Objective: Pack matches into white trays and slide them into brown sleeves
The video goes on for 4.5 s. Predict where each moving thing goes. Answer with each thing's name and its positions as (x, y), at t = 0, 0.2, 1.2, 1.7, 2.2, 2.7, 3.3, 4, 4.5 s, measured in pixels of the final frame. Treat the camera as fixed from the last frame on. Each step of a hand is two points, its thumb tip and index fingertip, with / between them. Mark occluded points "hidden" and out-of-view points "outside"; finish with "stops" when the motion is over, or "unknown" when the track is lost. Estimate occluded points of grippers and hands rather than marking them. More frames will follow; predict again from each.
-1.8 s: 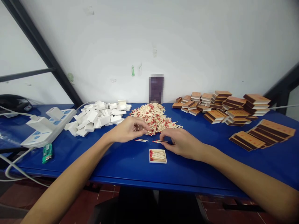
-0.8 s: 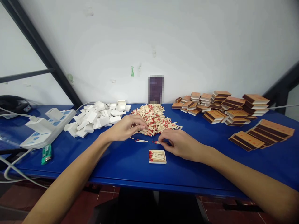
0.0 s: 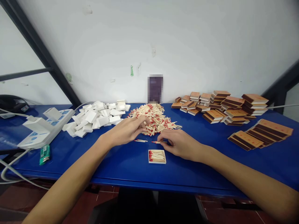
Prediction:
few red-tipped matches: (156, 142) (156, 143) (159, 145) (162, 143) (160, 144) (162, 146) hidden hidden hidden
left hand: (145, 129)/(148, 127) (147, 136)/(148, 136) (143, 143)/(144, 144) (155, 164)/(155, 154) (153, 166)/(143, 150) (156, 168)/(146, 158) (158, 166)/(148, 151) (162, 165)/(148, 149) (156, 155)/(150, 148)
right hand: (162, 142)/(159, 144) (163, 143)/(159, 145) (165, 145)/(162, 144) (167, 144)/(163, 144) (167, 146)/(162, 147) (172, 148)/(171, 148) (162, 156)/(163, 157) (161, 153)/(160, 156) (162, 153)/(161, 155)

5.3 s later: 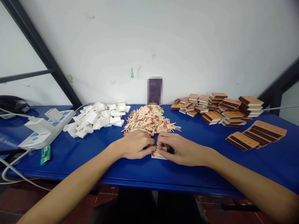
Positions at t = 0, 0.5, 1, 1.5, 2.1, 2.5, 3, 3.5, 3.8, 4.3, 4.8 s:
white tray filled with matches: (159, 154) (159, 153) (160, 152) (160, 152) (160, 150) (159, 149) (159, 148) (158, 150) (158, 149) (157, 146) (158, 145)
brown matchbox sleeve: hidden hidden hidden hidden hidden hidden hidden (198, 111) (195, 107) (175, 146) (172, 145)
left hand: (155, 148)/(149, 150) (159, 164)/(153, 148) (157, 158)/(158, 149) (157, 158)/(157, 149) (157, 157)/(156, 147) (156, 156)/(158, 146) (155, 154)/(160, 144) (154, 155)/(157, 146) (155, 155)/(157, 146) (154, 152)/(156, 144) (155, 152)/(159, 147)
right hand: (160, 151)/(163, 153) (166, 147)/(167, 150) (168, 154)/(167, 152) (163, 150)/(166, 151) (161, 143)/(164, 147) (192, 112)/(193, 108) (200, 115)/(198, 114) (198, 116)/(198, 111) (195, 112)/(192, 105) (174, 153)/(162, 137) (169, 153)/(164, 142)

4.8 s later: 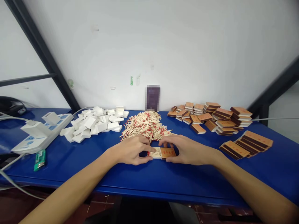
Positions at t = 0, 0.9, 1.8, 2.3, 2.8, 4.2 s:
brown matchbox sleeve: (168, 152) (166, 152) (163, 157) (163, 157) (165, 155) hidden
left hand: (152, 159)/(156, 154) (154, 160)/(162, 152) (163, 171)/(155, 159) unknown
right hand: (166, 161)/(160, 149) (165, 160)/(160, 149) (162, 165)/(160, 156) (164, 162)/(153, 155) (165, 161)/(156, 157) (210, 140)/(207, 137)

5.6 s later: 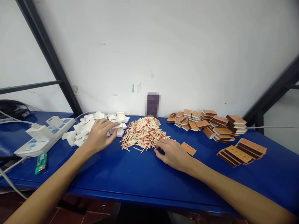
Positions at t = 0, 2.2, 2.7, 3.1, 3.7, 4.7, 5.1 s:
small bunch of matches: hidden hidden hidden (151, 150) (154, 159) (153, 161) (153, 161)
left hand: (117, 130)/(121, 126) (151, 142)/(151, 142) (150, 140)/(151, 141) (149, 150)/(150, 152) (153, 161)/(152, 161) (141, 152)/(141, 153) (140, 153)/(142, 155)

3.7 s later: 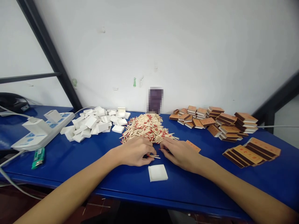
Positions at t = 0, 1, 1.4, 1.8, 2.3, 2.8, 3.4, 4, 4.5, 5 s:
left hand: (153, 159)/(153, 158) (142, 149)/(142, 150) (141, 150)/(142, 152) (152, 149)/(153, 150) (157, 150)/(155, 151) (141, 149)/(144, 150) (144, 150)/(148, 152) (146, 151)/(149, 153) (146, 152)/(149, 155) (148, 153)/(151, 156)
right hand: (163, 149)/(164, 152) (158, 158)/(157, 159) (159, 157)/(160, 161) (158, 152)/(158, 152) (160, 149)/(160, 151) (160, 151)/(155, 152) (158, 153)/(156, 155) (157, 156)/(157, 159) (156, 158)/(156, 160) (158, 159)/(156, 160)

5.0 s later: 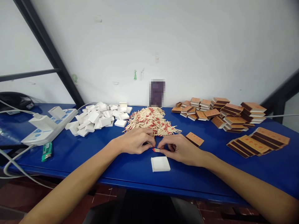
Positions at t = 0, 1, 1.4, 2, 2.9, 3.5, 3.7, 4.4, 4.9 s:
left hand: (150, 145)/(154, 148) (156, 136)/(160, 136) (160, 139)/(161, 140) (151, 138)/(148, 142) (145, 142)/(146, 143) (145, 143)/(147, 144) (144, 142)/(146, 144) (154, 144)/(154, 145) (139, 135)/(141, 136)
right hand: (160, 150)/(159, 152) (162, 142)/(159, 141) (161, 141)/(159, 140) (159, 148)/(159, 151) (158, 151)/(161, 154) (161, 146)/(164, 152) (159, 148)/(162, 152) (160, 145)/(159, 147) (158, 144)/(159, 147)

